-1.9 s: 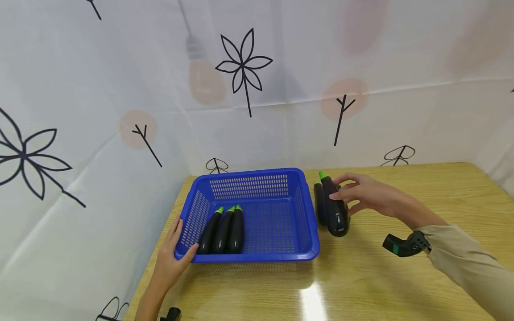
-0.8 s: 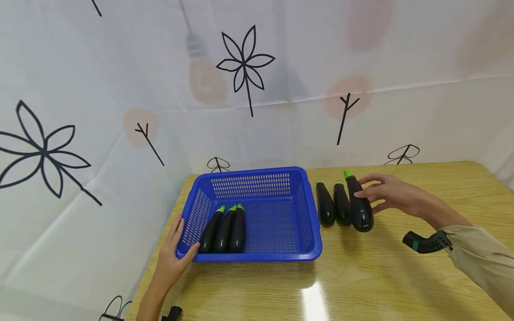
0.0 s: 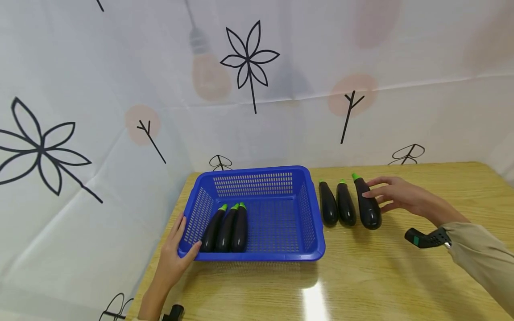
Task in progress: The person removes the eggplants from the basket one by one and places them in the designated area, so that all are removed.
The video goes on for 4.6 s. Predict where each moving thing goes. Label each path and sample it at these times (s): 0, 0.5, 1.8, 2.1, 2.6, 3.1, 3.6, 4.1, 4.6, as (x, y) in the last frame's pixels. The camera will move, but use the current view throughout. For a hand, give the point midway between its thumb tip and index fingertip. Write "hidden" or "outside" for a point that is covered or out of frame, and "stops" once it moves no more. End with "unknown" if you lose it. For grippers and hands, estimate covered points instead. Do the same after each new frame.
right hand: (374, 191) (375, 191) (375, 193) (374, 190) (367, 183) (348, 180) (330, 182) (313, 187) (299, 191)

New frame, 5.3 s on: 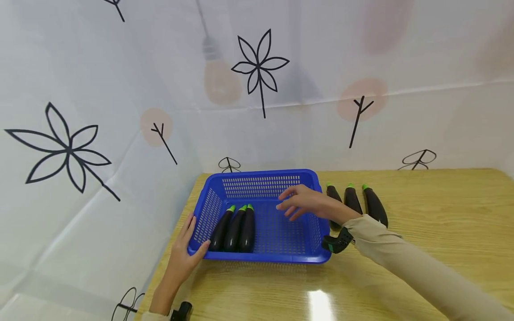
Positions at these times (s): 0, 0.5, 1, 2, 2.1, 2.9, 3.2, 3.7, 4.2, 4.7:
dark purple eggplant with green stem: (247, 229) (247, 229) (247, 229) (248, 229) (247, 230) (252, 221) (254, 219) (260, 219) (269, 217) (280, 213)
right hand: (286, 205) (274, 209) (262, 214) (252, 224) (252, 225) (256, 214) (259, 209) (264, 207) (274, 204) (285, 200)

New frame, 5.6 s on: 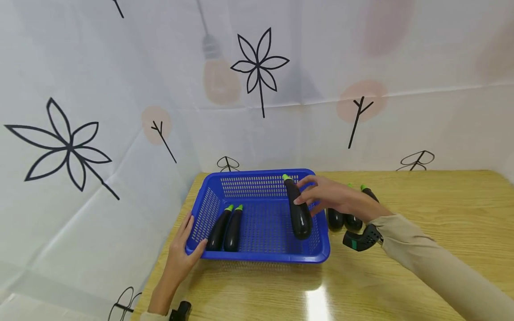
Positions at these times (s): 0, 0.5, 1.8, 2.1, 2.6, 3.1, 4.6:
dark purple eggplant with green stem: (297, 209) (313, 205) (353, 204) (360, 203) (371, 203) (380, 211) (394, 214)
right hand: (304, 194) (320, 191) (365, 189) (373, 188) (384, 189) (391, 193) (404, 200)

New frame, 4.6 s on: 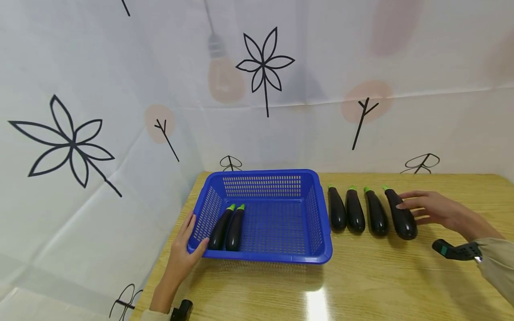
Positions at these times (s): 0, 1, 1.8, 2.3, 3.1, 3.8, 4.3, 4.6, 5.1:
right hand: (408, 203) (412, 204) (410, 198) (390, 189) (347, 187) (314, 192) (297, 198) (287, 202) (273, 207)

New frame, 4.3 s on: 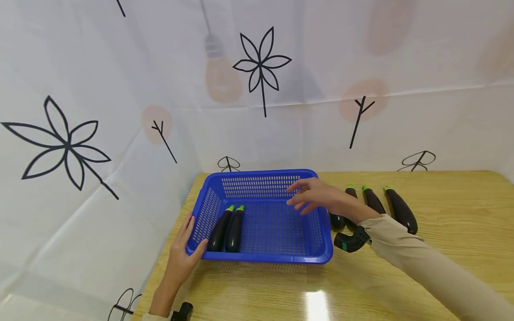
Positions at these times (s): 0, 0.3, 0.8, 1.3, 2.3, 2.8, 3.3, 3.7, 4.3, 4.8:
dark purple eggplant with green stem: (234, 229) (234, 229) (234, 229) (234, 229) (234, 230) (236, 229) (237, 224) (239, 221) (245, 220) (262, 218)
right hand: (296, 198) (286, 202) (273, 207) (261, 215) (241, 227) (242, 228) (242, 223) (245, 215) (251, 212) (268, 208)

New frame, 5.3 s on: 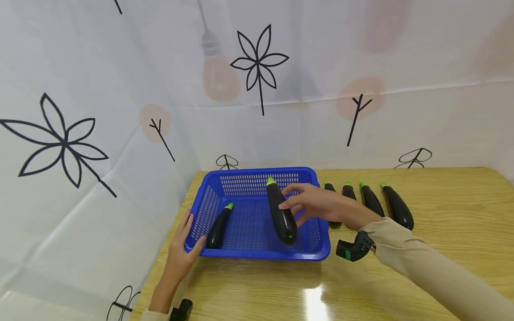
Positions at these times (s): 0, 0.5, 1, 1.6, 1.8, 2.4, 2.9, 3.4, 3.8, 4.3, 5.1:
dark purple eggplant with green stem: (281, 212) (297, 211) (315, 210) (330, 212) (336, 212) (349, 214) (360, 215) (376, 216) (387, 217) (401, 218) (416, 210)
right hand: (288, 201) (305, 200) (323, 199) (339, 200) (343, 202) (359, 201) (371, 203) (387, 204) (397, 206) (410, 209) (427, 203)

